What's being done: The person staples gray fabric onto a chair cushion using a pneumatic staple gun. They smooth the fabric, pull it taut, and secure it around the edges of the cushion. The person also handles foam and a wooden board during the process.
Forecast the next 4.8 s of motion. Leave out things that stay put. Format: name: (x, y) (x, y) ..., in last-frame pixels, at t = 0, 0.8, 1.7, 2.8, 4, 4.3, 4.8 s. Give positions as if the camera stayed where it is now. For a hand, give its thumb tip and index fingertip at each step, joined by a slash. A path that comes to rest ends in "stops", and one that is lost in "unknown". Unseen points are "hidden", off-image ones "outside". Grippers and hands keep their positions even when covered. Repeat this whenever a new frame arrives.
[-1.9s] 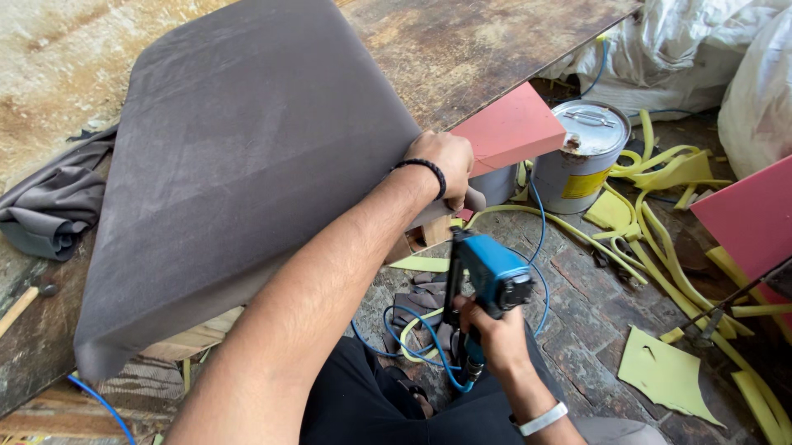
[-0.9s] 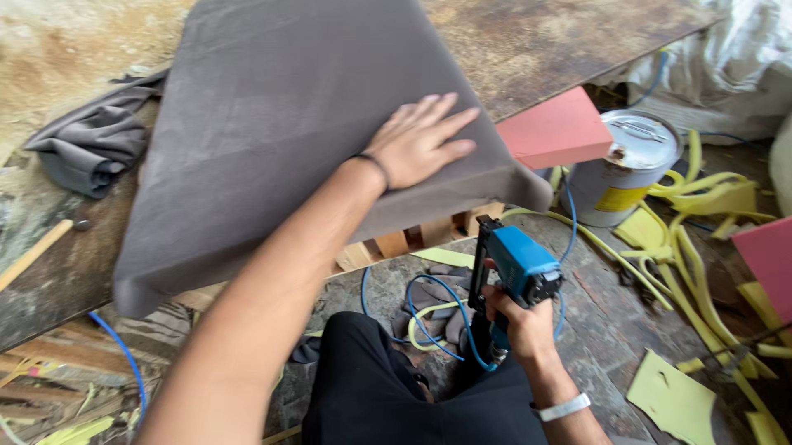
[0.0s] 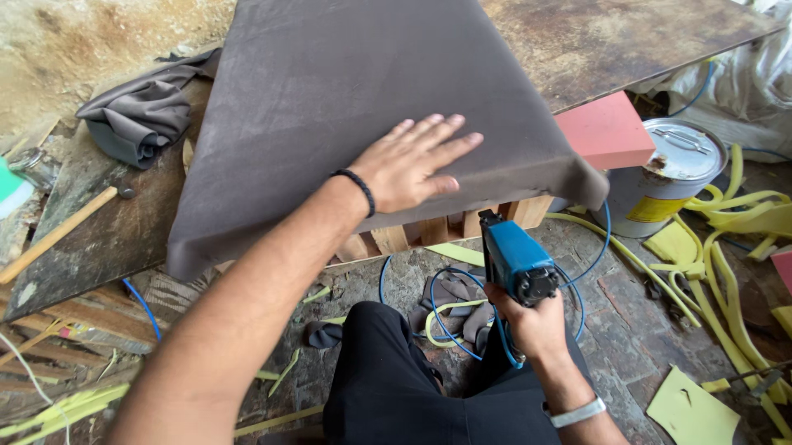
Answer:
blue pneumatic staple gun: (514, 266) (440, 275) (370, 287) (312, 299) (559, 275) (539, 293) (447, 326)
wooden cushion panel with gray fabric: (371, 111) (371, 111) (371, 111) (371, 111) (370, 102) (346, 99) (291, 131)
left hand: (460, 187)/(479, 133) (394, 208)/(409, 151) (337, 193)/(343, 146) (258, 158)/(294, 152) (472, 239)/(476, 238) (422, 256)/(432, 248) (337, 291)/(340, 290)
right hand: (488, 288)/(495, 286) (432, 305)/(440, 279) (388, 317)/(388, 270) (341, 322)/(326, 280) (533, 283)/(535, 288) (506, 312)/(513, 315) (428, 361)/(436, 360)

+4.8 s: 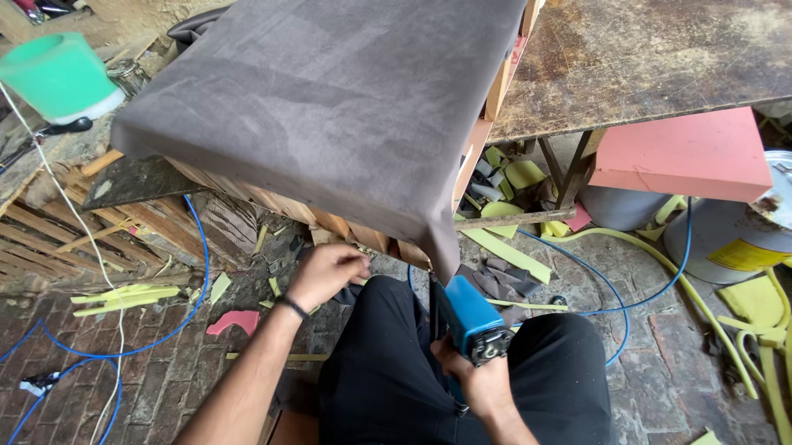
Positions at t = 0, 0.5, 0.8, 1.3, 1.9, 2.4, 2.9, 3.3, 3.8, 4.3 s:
blue pneumatic staple gun: (464, 321) (505, 343) (480, 331) (475, 295) (487, 284) (487, 300) (503, 312) (518, 327) (525, 338) (532, 341)
left hand: (364, 256)/(368, 256) (427, 253)/(430, 235) (445, 222)/(478, 167) (438, 214)/(478, 165) (434, 216)/(477, 155) (406, 190)/(439, 128) (400, 185)/(429, 133) (409, 186)/(433, 173) (437, 292)/(449, 267) (477, 367)/(475, 293)
right hand: (436, 350)/(444, 352) (477, 359)/(473, 351) (486, 339)/(466, 338) (471, 299)/(443, 282) (485, 292)/(454, 276) (485, 304)/(455, 289) (505, 316)/(468, 297) (527, 334)/(485, 310) (539, 349)/(495, 321) (543, 354)/(502, 322)

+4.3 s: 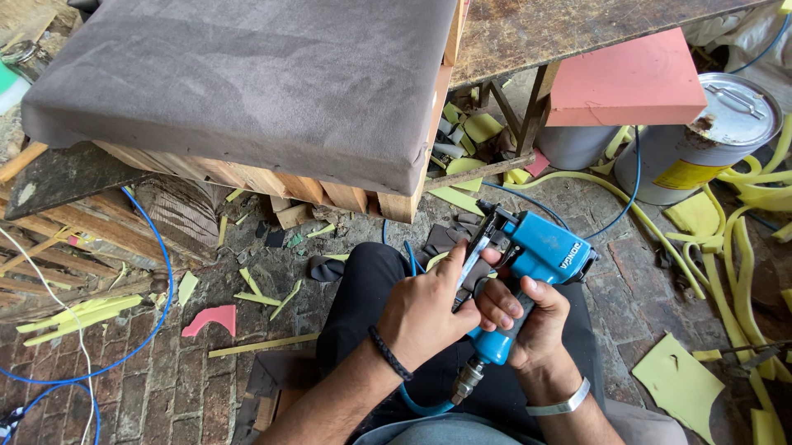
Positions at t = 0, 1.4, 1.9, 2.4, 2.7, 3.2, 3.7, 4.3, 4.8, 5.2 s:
blue pneumatic staple gun: (520, 269) (543, 216) (434, 31) (278, 12) (199, 21) (135, 41) (147, 82) (283, 121) (278, 115) (274, 110)
left hand: (472, 305)/(460, 236) (418, 304)/(423, 274) (324, 125)/(336, 117) (192, 76)/(201, 89) (80, 69)/(112, 79) (41, 106)/(77, 111) (8, 86)/outside outside/(6, 111) (26, 101)/(32, 111) (45, 101)/(41, 106)
right hand: (532, 279)/(489, 258) (548, 219)/(524, 198) (431, 25)/(431, 41) (281, 6)/(278, 18) (188, 21)/(189, 28) (129, 42)/(134, 45) (142, 85)/(148, 86) (267, 140)/(271, 144) unknown

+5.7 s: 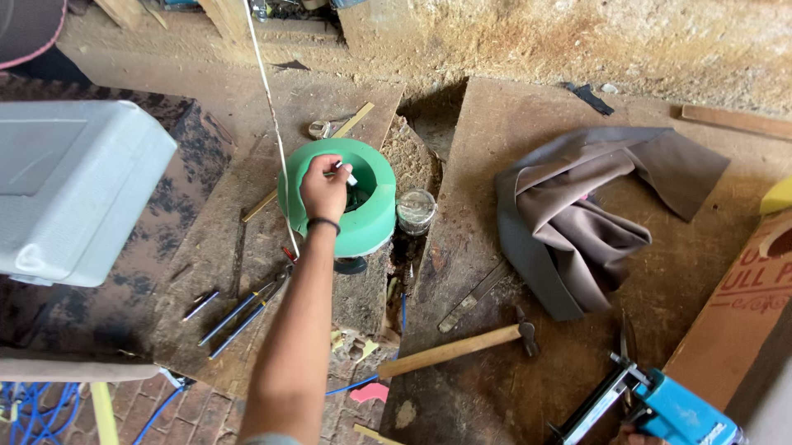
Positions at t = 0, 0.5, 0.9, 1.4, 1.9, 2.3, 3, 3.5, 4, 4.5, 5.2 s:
blue pneumatic staple gun: (662, 410) (666, 432) outside outside outside outside outside outside outside outside outside
wooden cushion panel with gray fabric: (749, 328) (749, 328) (749, 328) (749, 328) (749, 328) (749, 328) (749, 328) (771, 388) outside outside hidden
strip of staples: (348, 176) (615, 406) hidden hidden hidden hidden hidden hidden hidden hidden hidden
left hand: (353, 168)/(347, 158) (627, 407)/(621, 378) outside outside outside outside outside outside (550, 376)/(543, 387) (577, 393)/(572, 408) unknown
right hand: (620, 416)/(611, 412) outside outside outside outside outside outside outside outside outside outside

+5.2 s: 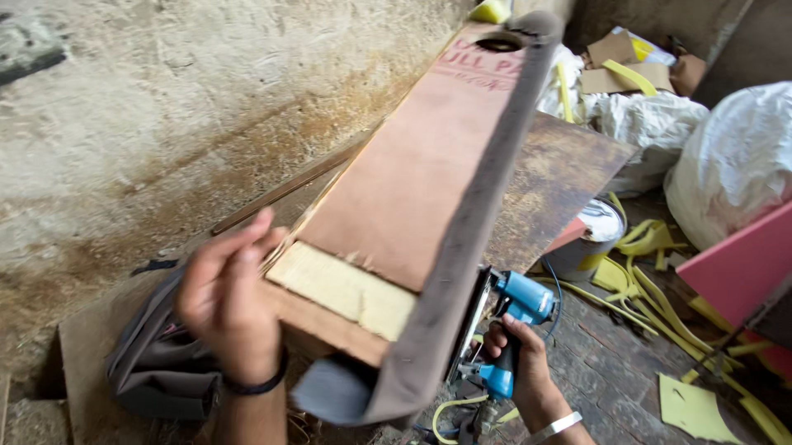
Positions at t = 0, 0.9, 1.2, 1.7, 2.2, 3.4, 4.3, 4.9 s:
blue pneumatic staple gun: (505, 315) (527, 372) (577, 397) (649, 428) (654, 430) (605, 410) (484, 387) (585, 330)
wooden cushion panel with gray fabric: (421, 198) (541, 205) (740, 281) (740, 281) (740, 281) (740, 281) (740, 281) (531, 200)
left hand: (252, 255)/(263, 232) (402, 304)/(405, 284) (444, 322)/(445, 300) (588, 432)/(608, 406) (590, 441)/(606, 406) (554, 436)/(565, 391) (410, 380)/(377, 354) (383, 305)/(374, 286)
right hand: (508, 316)/(509, 340) (520, 376)/(523, 380) (570, 400)/(572, 404) (651, 432)/(646, 424) (655, 436)/(652, 438) (598, 427)/(593, 423) (475, 418)/(484, 426) (569, 347)/(578, 349)

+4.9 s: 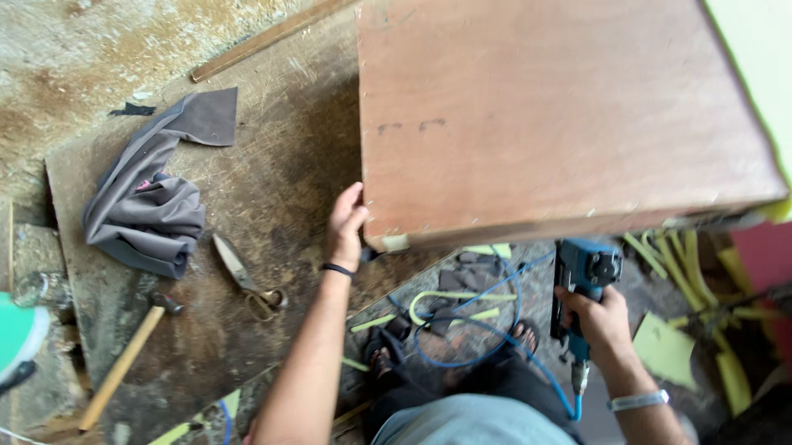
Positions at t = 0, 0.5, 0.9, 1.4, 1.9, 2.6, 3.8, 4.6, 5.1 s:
blue pneumatic staple gun: (584, 278) (607, 265) (635, 275) (625, 204) (565, 288) (527, 295) (520, 276) (515, 334) (511, 333)
wooden cushion panel with gray fabric: (569, 117) (622, 85) (576, 115) (520, 133) (499, 208) stops
left hand: (363, 206)/(359, 180) (359, 180)/(349, 191) (392, 262)/(376, 286) (429, 280)/(418, 303) (435, 312)/(417, 309) (474, 297)/(468, 304) (468, 289)/(451, 291) (469, 307)/(464, 303) (465, 313)/(459, 308)
right hand: (558, 291)/(568, 295) (586, 281)/(597, 292) (617, 298)/(631, 308) (606, 221)/(606, 228) (549, 304)/(553, 299) (500, 309)/(499, 306) (497, 290)/(506, 282) (509, 346)/(492, 325) (508, 346)/(491, 324)

